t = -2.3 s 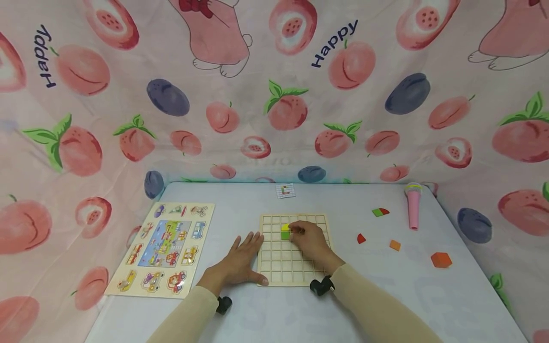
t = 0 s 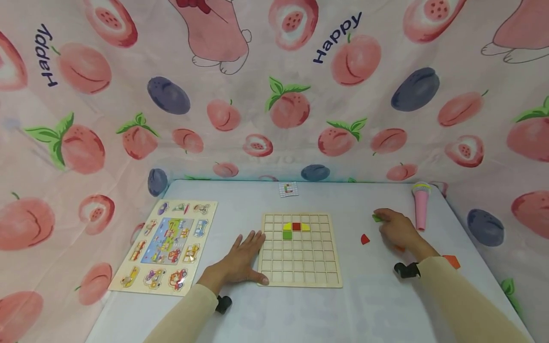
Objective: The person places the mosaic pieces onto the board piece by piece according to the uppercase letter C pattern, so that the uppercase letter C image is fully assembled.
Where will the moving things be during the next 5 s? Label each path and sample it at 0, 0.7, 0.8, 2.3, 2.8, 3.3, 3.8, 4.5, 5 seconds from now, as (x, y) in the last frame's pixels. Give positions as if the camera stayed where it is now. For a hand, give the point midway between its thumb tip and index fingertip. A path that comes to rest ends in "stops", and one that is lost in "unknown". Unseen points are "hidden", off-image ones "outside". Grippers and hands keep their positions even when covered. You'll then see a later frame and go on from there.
green square tile: (377, 218) (373, 223) (371, 222) (344, 213) (329, 219) (304, 230) (288, 242) stops
right hand: (379, 217) (373, 221) (373, 221) (348, 214) (333, 218) (307, 230) (291, 242) (290, 245) (320, 229)

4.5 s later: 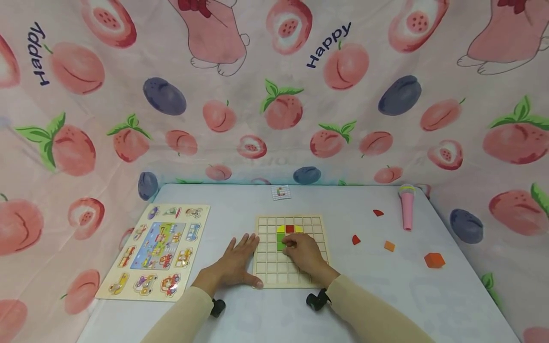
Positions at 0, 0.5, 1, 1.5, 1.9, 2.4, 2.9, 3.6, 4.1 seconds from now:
red quarter-circle tile: (356, 240) (356, 240) (356, 236) (353, 238) (353, 239) (351, 234) (324, 233) (286, 251) (283, 254)
right hand: (284, 246) (313, 229) (358, 235) (355, 239) (356, 241) (354, 235) (327, 233) (288, 251) (286, 256)

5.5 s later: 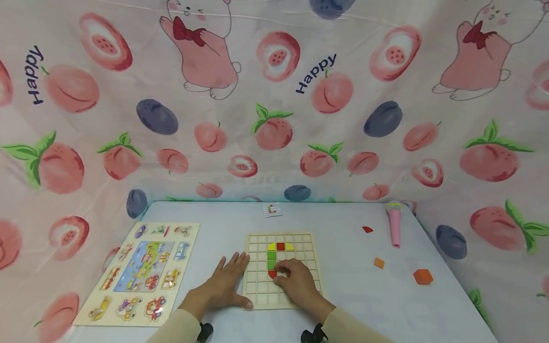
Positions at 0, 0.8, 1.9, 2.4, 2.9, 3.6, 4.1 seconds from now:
orange square tile: (379, 263) (379, 263) hidden (369, 266) (369, 258) (346, 248) (320, 247)
right hand: (275, 274) (324, 235) (374, 257) (372, 265) (374, 260) (351, 249) (325, 247)

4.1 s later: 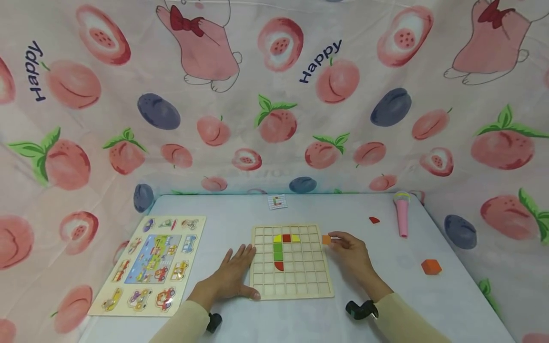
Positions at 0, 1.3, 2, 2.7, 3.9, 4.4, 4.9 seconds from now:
orange square tile: (326, 239) (288, 265) stops
red quarter-circle tile: (374, 220) (374, 220) (374, 220) (374, 220) (373, 221) (368, 220) (363, 222)
right hand: (331, 239) (292, 265) (292, 266) (307, 247) (376, 222) (372, 221) (364, 221)

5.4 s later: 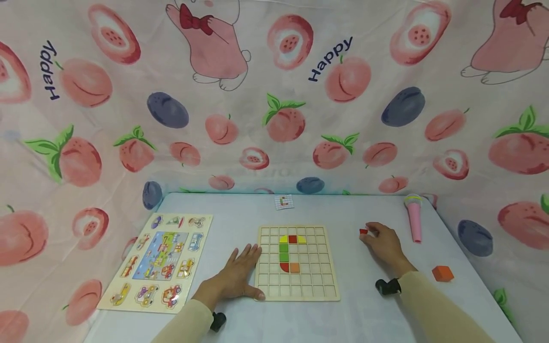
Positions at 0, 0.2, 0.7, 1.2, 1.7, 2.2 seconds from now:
red quarter-circle tile: (364, 232) (363, 232) (359, 238) (358, 236) (356, 236) (348, 237)
right hand: (365, 230) (363, 232) (361, 238) (360, 237) (356, 236) (349, 237)

